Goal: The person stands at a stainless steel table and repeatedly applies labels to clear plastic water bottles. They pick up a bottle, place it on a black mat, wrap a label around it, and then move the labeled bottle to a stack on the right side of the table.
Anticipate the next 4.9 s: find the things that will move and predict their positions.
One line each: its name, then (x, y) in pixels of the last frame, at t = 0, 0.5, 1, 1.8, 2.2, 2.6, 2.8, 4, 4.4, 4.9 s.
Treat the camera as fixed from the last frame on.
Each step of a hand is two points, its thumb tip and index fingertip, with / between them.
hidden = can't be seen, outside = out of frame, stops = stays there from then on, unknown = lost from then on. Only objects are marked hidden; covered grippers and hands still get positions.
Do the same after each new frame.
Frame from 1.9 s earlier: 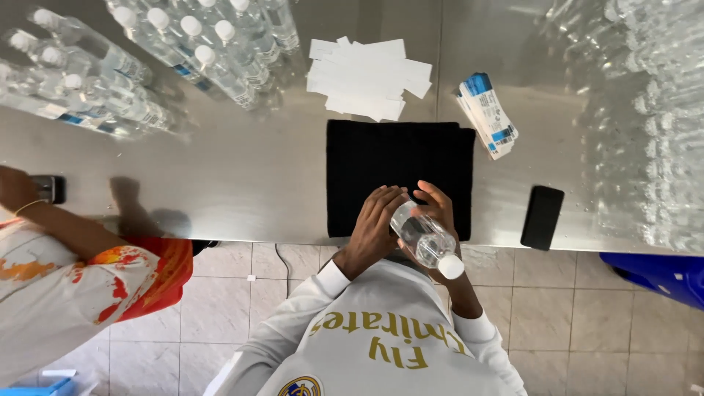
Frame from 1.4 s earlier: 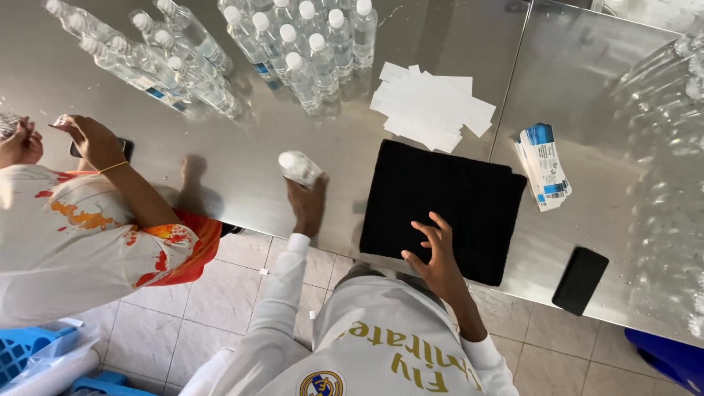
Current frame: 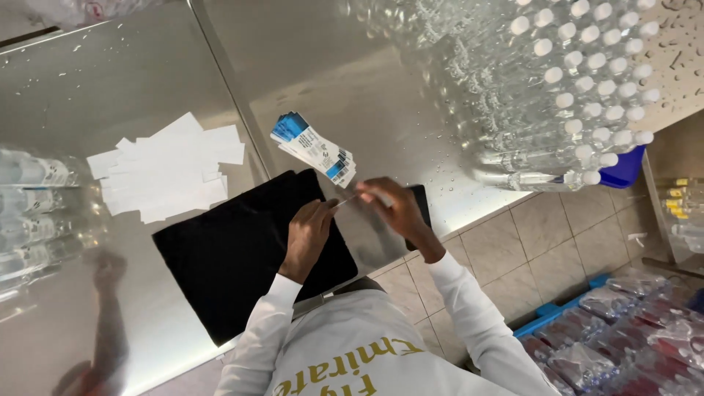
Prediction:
clear water bottle with white cap: hidden hidden (396, 177) (217, 262) (249, 268) stops
blue and white bottle label: (345, 201) (297, 243) (277, 260) (219, 299) (224, 297) (254, 275) (256, 271) (270, 292) (273, 294) (252, 283)
left hand: (337, 209)/(336, 203) (296, 241)/(297, 246) (259, 256)/(263, 253) (189, 308)/(197, 299) (192, 304)/(200, 298) (235, 285)/(246, 279) (233, 292)/(242, 280) (242, 294)/(248, 282) (247, 295)/(251, 283) (206, 287)/(196, 270)
right hand: (361, 196)/(358, 186) (471, 37)/(511, 48) (383, 173)/(402, 161) (209, 283)/(243, 237) (234, 286)/(258, 237) (246, 290)/(246, 266) (249, 297)/(240, 272) (250, 297)/(253, 284) (260, 290)/(259, 286) (270, 306)/(269, 302)

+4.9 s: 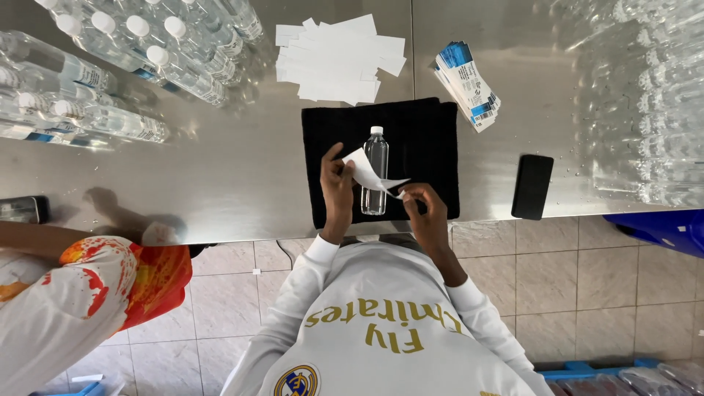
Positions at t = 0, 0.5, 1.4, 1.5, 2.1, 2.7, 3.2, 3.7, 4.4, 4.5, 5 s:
blue and white bottle label: (376, 179) (380, 187) (412, 166) (416, 153) (447, 123) (366, 170) (376, 189) (376, 195) stops
white label backing strip: hidden hidden (402, 160) (391, 141) hidden hidden hidden hidden hidden hidden hidden
left hand: (348, 160)/(339, 146) (382, 171)/(377, 149) (397, 146)/(413, 145) (378, 123)/(392, 122) (343, 103)/(348, 106) (357, 175)/(354, 164) (366, 185)/(364, 192) (365, 193)/(358, 193) (365, 197)/(357, 195) (365, 198)/(356, 194) (364, 199)/(348, 189)
right hand: (406, 192)/(402, 190) (399, 177)/(403, 165) (420, 163)/(426, 154) (438, 155)/(441, 144) (454, 162)/(444, 155) (406, 205)/(391, 201) (393, 214)/(385, 207) (389, 198)/(391, 200) (387, 200)/(389, 199) stops

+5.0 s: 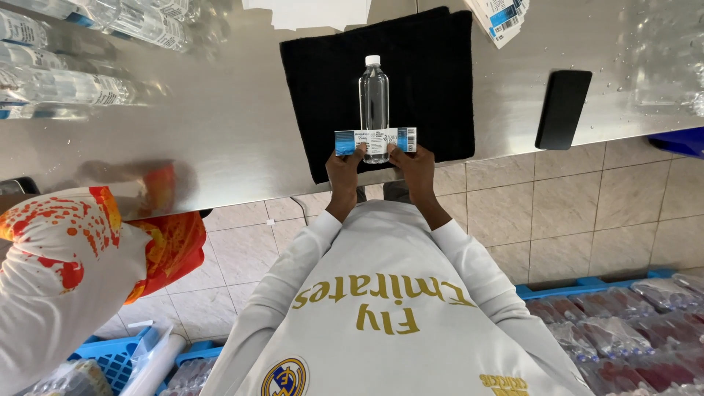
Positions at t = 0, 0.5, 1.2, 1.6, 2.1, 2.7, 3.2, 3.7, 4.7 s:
clear water bottle with white cap: (374, 110) (375, 103) (361, 113) (363, 120) (444, 110) (435, 161) (386, 168) (182, 115) hidden
blue and white bottle label: (375, 141) (384, 135) (400, 120) (390, 143) (400, 117) (401, 146) (364, 154) (203, 115) hidden
left hand: (366, 144)/(348, 133) (356, 136)/(360, 138) (360, 83)/(335, 82) (376, 91)/(346, 83) (452, 143)/(419, 88) (410, 139)/(400, 112) (388, 176)/(376, 122) (222, 103)/(185, 111) (322, 109)/(298, 94)
right hand: (387, 142)/(390, 144) (385, 143)/(410, 126) (377, 158)/(389, 122) (392, 149)/(395, 106) (427, 105)/(443, 87) (397, 173)/(430, 129) (369, 176)/(388, 134) (376, 155)/(381, 118) outside

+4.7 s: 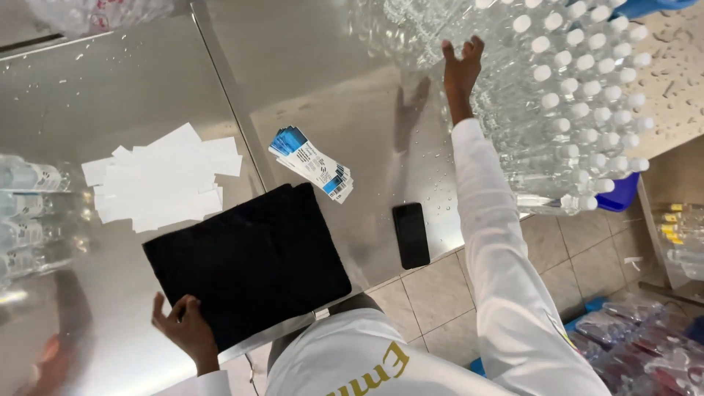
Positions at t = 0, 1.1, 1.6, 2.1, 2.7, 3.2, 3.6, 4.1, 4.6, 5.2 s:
clear water bottle with white cap: hidden (254, 285) (235, 292) (248, 280) stops
blue and white bottle label: hidden (309, 170) (306, 173) (250, 289) (245, 328) (251, 307) (204, 332) (229, 332) (240, 333) (274, 270)
left hand: (189, 300)/(161, 294) (209, 315)/(195, 304) (234, 312)/(231, 296) (211, 289)/(215, 272) (226, 322)/(235, 306) (214, 308)/(222, 297) (185, 319)/(195, 294) (192, 345)/(202, 319) (224, 326)/(240, 304) (75, 225)/(66, 220)
right hand: (444, 39)/(473, 33) (303, 226)/(310, 223) (333, 196)/(325, 186) (289, 294)/(292, 278) (237, 328)/(236, 307) (277, 309)/(283, 303) (259, 339)/(259, 324) (264, 310)/(264, 299) (244, 328)/(240, 319) (314, 283)/(312, 268)

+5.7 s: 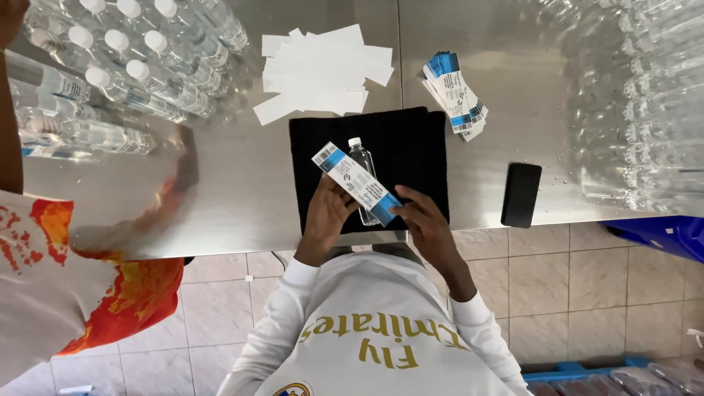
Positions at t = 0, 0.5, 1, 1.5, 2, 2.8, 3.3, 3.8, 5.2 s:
clear water bottle with white cap: (364, 183) (364, 183) (364, 183) (364, 183) (364, 183) (364, 183) (361, 179) (350, 180) (408, 184)
blue and white bottle label: (357, 183) (369, 191) (369, 203) (364, 208) (365, 206) (364, 202) (364, 202) (370, 200) (360, 186)
left hand: (322, 170)/(348, 167) (351, 192)/(351, 198) (363, 197)/(353, 170) (356, 211)/(360, 219) (357, 217)/(337, 206) (359, 209)/(352, 209) (357, 209)/(342, 208) (325, 201)/(309, 185) (412, 205)/(385, 164)
right hand: (405, 213)/(390, 210) (426, 205)/(412, 202) (380, 204)/(382, 201) (384, 204)/(386, 206) (377, 196)/(383, 201) (376, 197)/(384, 209) (367, 206)/(387, 189) (373, 218)/(402, 176) (403, 181)/(409, 166)

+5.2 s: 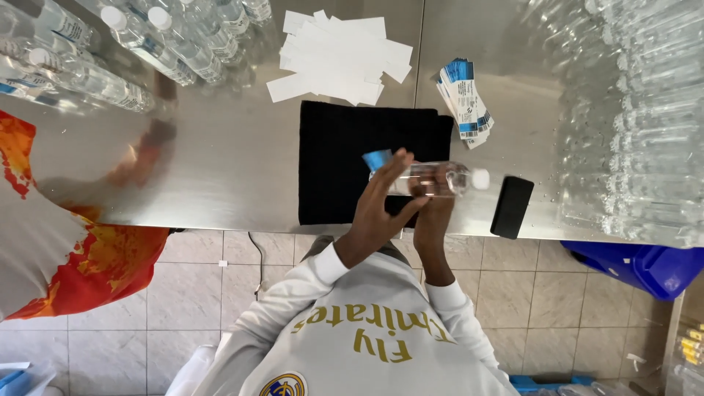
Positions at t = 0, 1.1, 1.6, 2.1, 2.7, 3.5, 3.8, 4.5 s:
clear water bottle with white cap: (432, 179) (355, 202) (182, 105) (187, 72) hidden hidden hidden hidden
blue and white bottle label: (389, 174) (336, 197) (200, 111) (215, 85) hidden hidden hidden hidden
clear water bottle with white cap: hidden hidden hidden hidden hidden outside (585, 58) (395, 175)
left hand: (428, 201)/(409, 158) (367, 200)/(348, 175) (219, 105)/(179, 104) (331, 123)/(330, 110) (469, 151)/(473, 125) (369, 198)/(368, 193) (382, 183)/(383, 178) (341, 193)/(350, 189)
right hand: (416, 179)/(423, 165) (347, 220)/(370, 171) (376, 205)/(387, 180) (396, 180)/(386, 169) (453, 161)/(431, 150) outside (591, 40)/(597, 45) (426, 125)/(428, 113)

